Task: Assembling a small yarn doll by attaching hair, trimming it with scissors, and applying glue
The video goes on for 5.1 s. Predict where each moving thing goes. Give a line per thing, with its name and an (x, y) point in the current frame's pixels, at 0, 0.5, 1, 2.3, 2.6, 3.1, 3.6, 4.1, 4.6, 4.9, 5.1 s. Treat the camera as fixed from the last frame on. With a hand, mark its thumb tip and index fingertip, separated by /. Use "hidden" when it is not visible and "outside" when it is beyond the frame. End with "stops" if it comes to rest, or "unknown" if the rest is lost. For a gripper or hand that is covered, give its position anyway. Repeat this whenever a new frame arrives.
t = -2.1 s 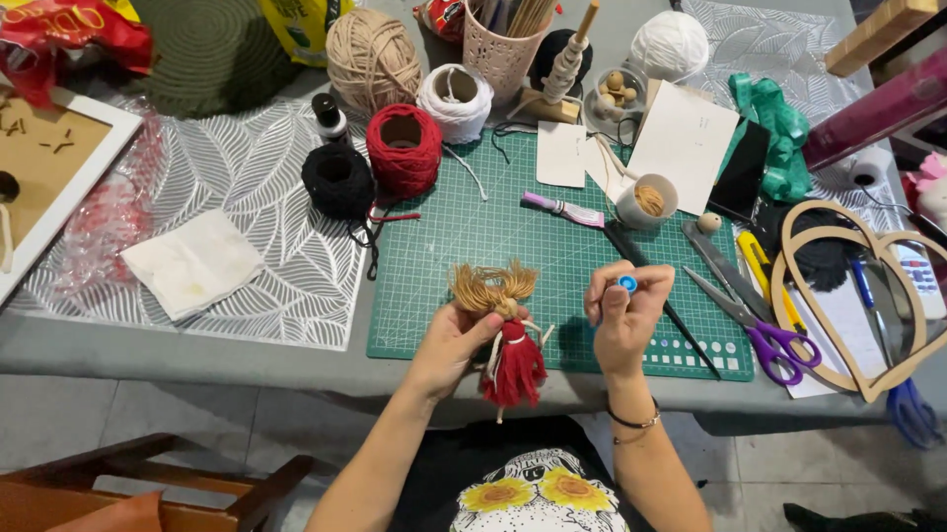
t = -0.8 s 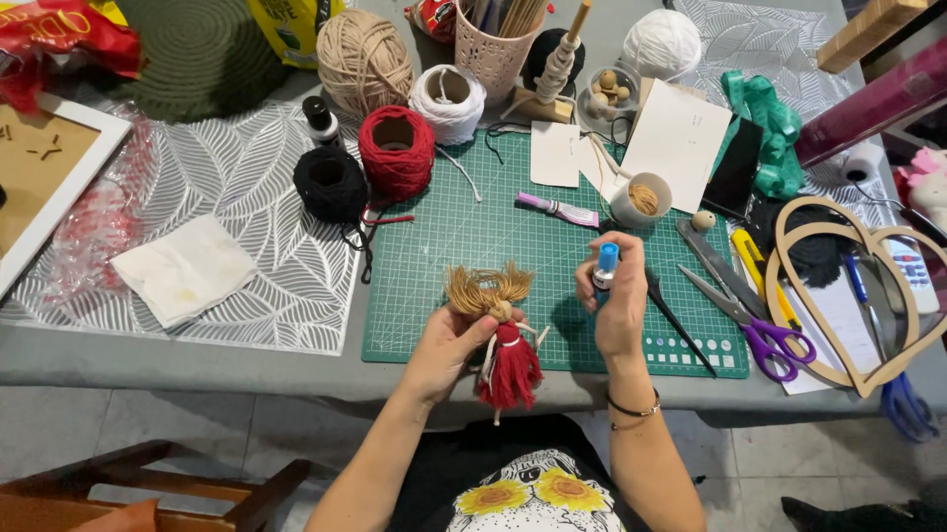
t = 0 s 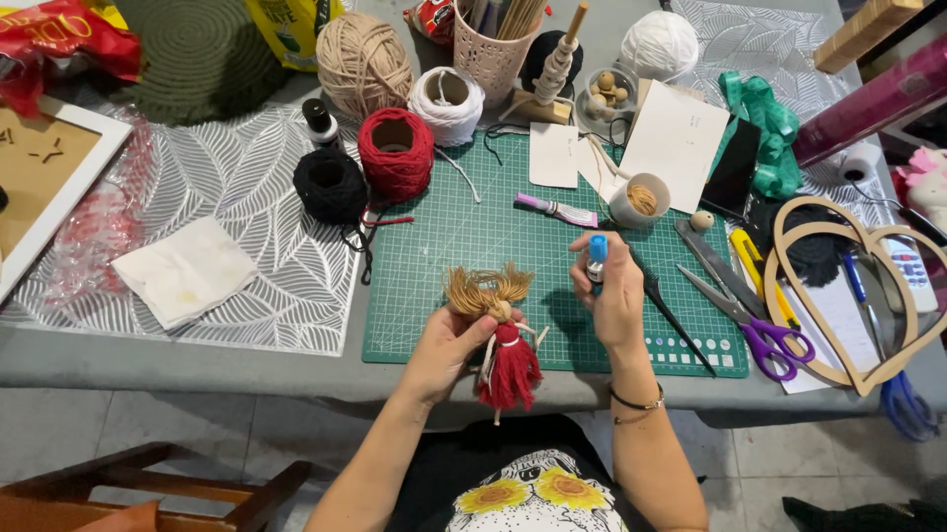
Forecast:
yarn doll with red dress and blond hair: (505, 337) (503, 336) (503, 336) (504, 342) (505, 346) (511, 352) (520, 356) (527, 360) (517, 347) stops
blue and white glue tube: (595, 275) hidden hidden (648, 323) (722, 340) (741, 379) (731, 385) (684, 312) (613, 346) (594, 347) (586, 348)
small blue glue cap: (598, 248) (571, 237) (563, 231) (524, 225) stops
left hand: (498, 320)/(507, 303) (497, 319)/(505, 301) (496, 319)/(504, 302) (499, 335)/(518, 323) (501, 341)/(519, 331) (509, 351)/(527, 337) (524, 353)/(538, 340) (535, 363)/(542, 334) (537, 345)/(531, 319) stops
right hand: (622, 245)/(576, 249) (582, 234)/(557, 238) (562, 247)/(568, 233) (637, 344)/(653, 317) (731, 398)/(741, 385) (747, 410)/(773, 373) (812, 401)/(790, 409) (728, 298)/(711, 282) (550, 355)/(565, 322) (541, 338)/(541, 324) (541, 337)/(539, 324)

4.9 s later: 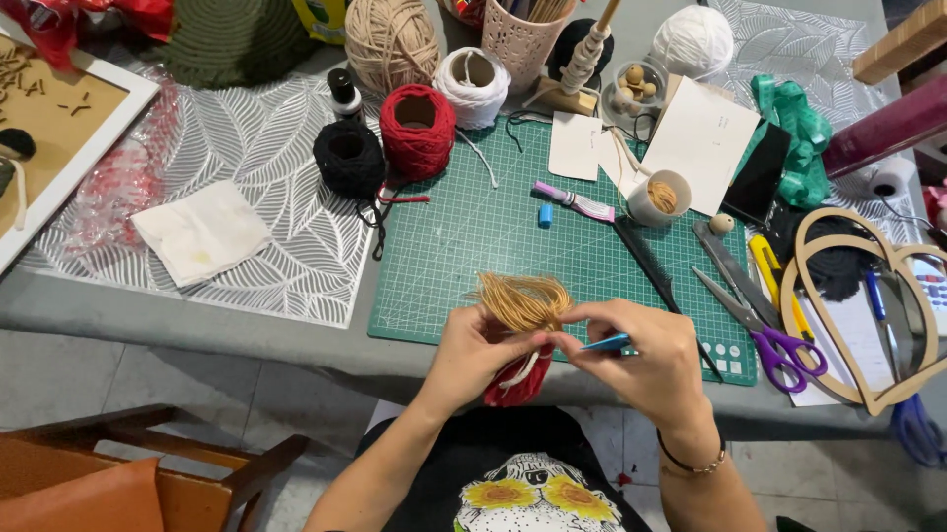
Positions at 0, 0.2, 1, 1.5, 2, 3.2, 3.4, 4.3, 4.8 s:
yarn doll with red dress and blond hair: (528, 334) (527, 334) (527, 340) (538, 348) (555, 344) (555, 349) (557, 350) (570, 367) (570, 369)
blue and white glue tube: (610, 343) (601, 343) (598, 299) (744, 279) (647, 284) (691, 330) (699, 341) (703, 377) (699, 389)
left hand: (556, 340)/(548, 317) (556, 338)/(546, 317) (551, 333)/(551, 315) (539, 333)/(556, 323) (549, 317)/(566, 314) (559, 336)/(564, 324) (565, 341)/(568, 327) (575, 356)/(590, 351) (576, 359)/(591, 353)
right hand: (556, 330)/(557, 315) (555, 328)/(555, 315) (563, 307)/(559, 303) (841, 263)/(840, 237) (705, 261)/(702, 240) (763, 335)/(752, 316) (779, 358)/(764, 343) (785, 410)/(767, 386) (762, 399)/(758, 398)

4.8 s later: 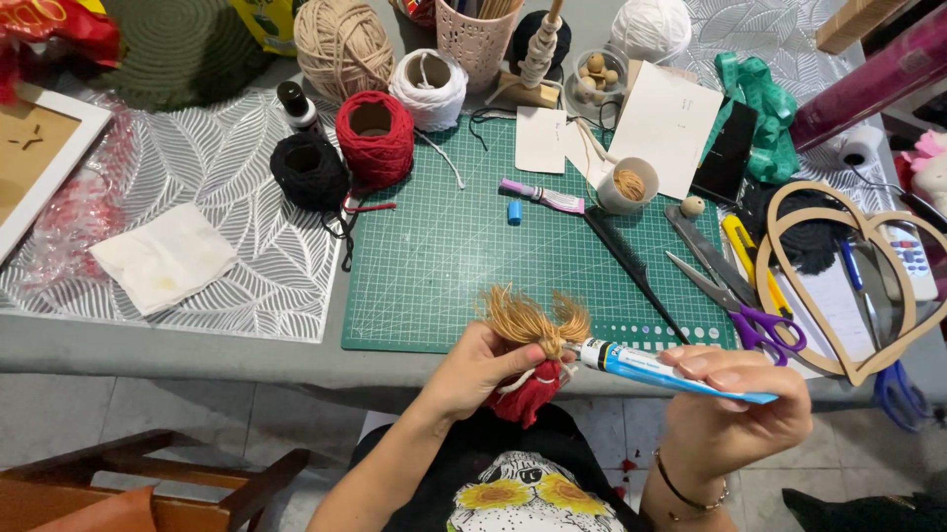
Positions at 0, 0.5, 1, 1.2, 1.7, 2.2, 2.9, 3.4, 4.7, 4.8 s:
blue and white glue tube: (663, 372) (666, 383) (668, 385) (671, 397) (673, 400) (674, 414) (674, 412) (670, 415) (656, 448) (654, 451)
right hand: (722, 378)/(720, 376) (702, 397)/(720, 394) (695, 392)/(719, 394) (718, 409)/(717, 409) (724, 417)/(719, 410) (725, 440)/(722, 425) (729, 442)/(722, 420) (709, 458)/(714, 429) (720, 521)/(710, 489) (727, 524)/(707, 491)

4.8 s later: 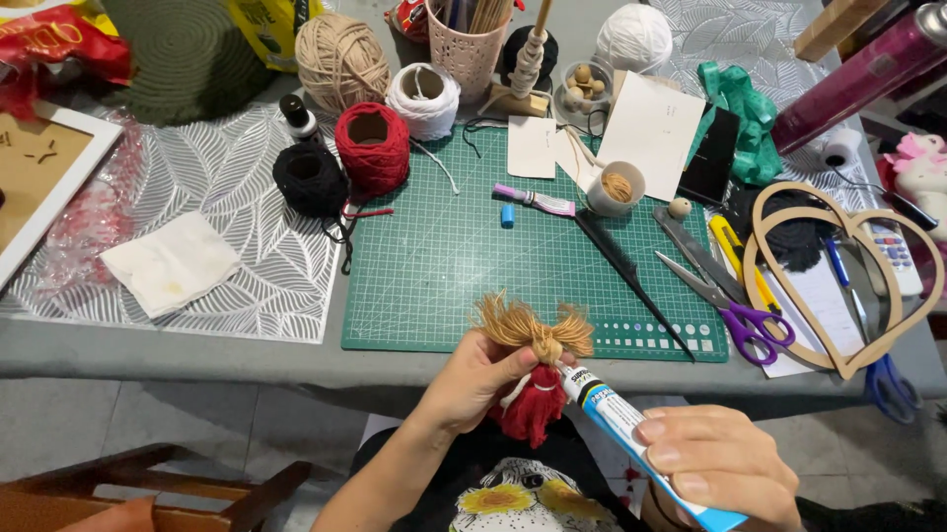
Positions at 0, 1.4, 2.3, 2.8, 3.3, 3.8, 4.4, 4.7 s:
yarn doll with red dress and blond hair: (542, 372) (523, 374) (521, 375) (522, 375) (519, 373) (530, 371) stops
blue and white glue tube: (639, 439) (640, 410) (645, 408) (638, 400) (633, 416) (625, 428) (679, 431) (659, 422)
left hand: (536, 355)/(561, 355) (545, 367)/(546, 343) (545, 366)/(545, 340) (545, 366)/(545, 340) (542, 361)/(542, 335) (538, 347)/(541, 325) (531, 351)/(551, 348) (533, 356)/(548, 345)
right hand: (709, 505)/(691, 475) (692, 461)/(691, 435) (694, 451)/(689, 419) (712, 444)/(681, 414) (690, 453)/(673, 433) (669, 486)/(674, 462) (757, 501)/(744, 469) (771, 466)/(723, 451)

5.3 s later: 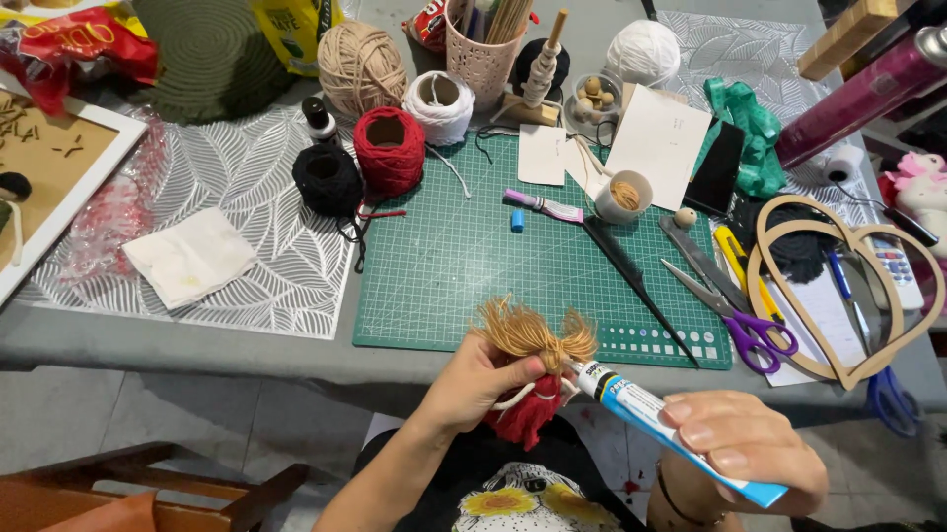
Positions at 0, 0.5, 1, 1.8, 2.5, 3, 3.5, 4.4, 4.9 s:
yarn doll with red dress and blond hair: (542, 377) (542, 379) (542, 380) (488, 353) (418, 336) (455, 316) (456, 313) (477, 310) (493, 310)
blue and white glue tube: (663, 427) (661, 432) (668, 428) (733, 331) (545, 329) (550, 298) stops
left hand: (546, 363)/(563, 360) (543, 364)/(553, 350) (544, 366)/(557, 357) (479, 336)/(493, 326) (398, 323)/(411, 308) (480, 337)/(486, 297) (478, 317)/(489, 283) (496, 308)/(508, 279) (520, 307)/(515, 289)
right hand: (735, 483)/(726, 457) (725, 492)/(720, 467) (734, 489)/(727, 459) (809, 340)/(785, 314) (547, 379)/(557, 307) (573, 288)/(571, 262) (515, 291)/(506, 287) (524, 306)/(533, 311) (531, 305)/(533, 327)

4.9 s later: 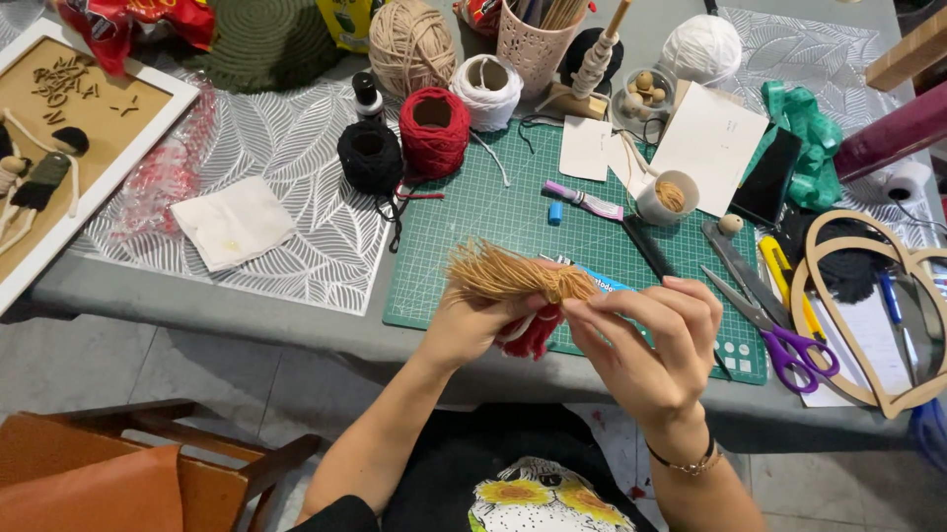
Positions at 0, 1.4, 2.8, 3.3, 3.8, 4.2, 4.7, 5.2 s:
yarn doll with red dress and blond hair: (530, 299) (554, 307) stops
left hand: (556, 299)/(552, 280) (561, 302)/(563, 271) (569, 293)/(593, 278) (571, 302)/(600, 285) (574, 303)/(596, 281) (572, 304)/(598, 281) (570, 294)/(593, 277) (575, 302)/(595, 274)
right hand: (573, 296)/(573, 319) (618, 383)/(600, 327) (590, 313)/(599, 315) (582, 316)/(607, 294) (602, 298)/(606, 307) (589, 300)/(606, 290) (597, 303)/(603, 311) (585, 309)/(606, 298)

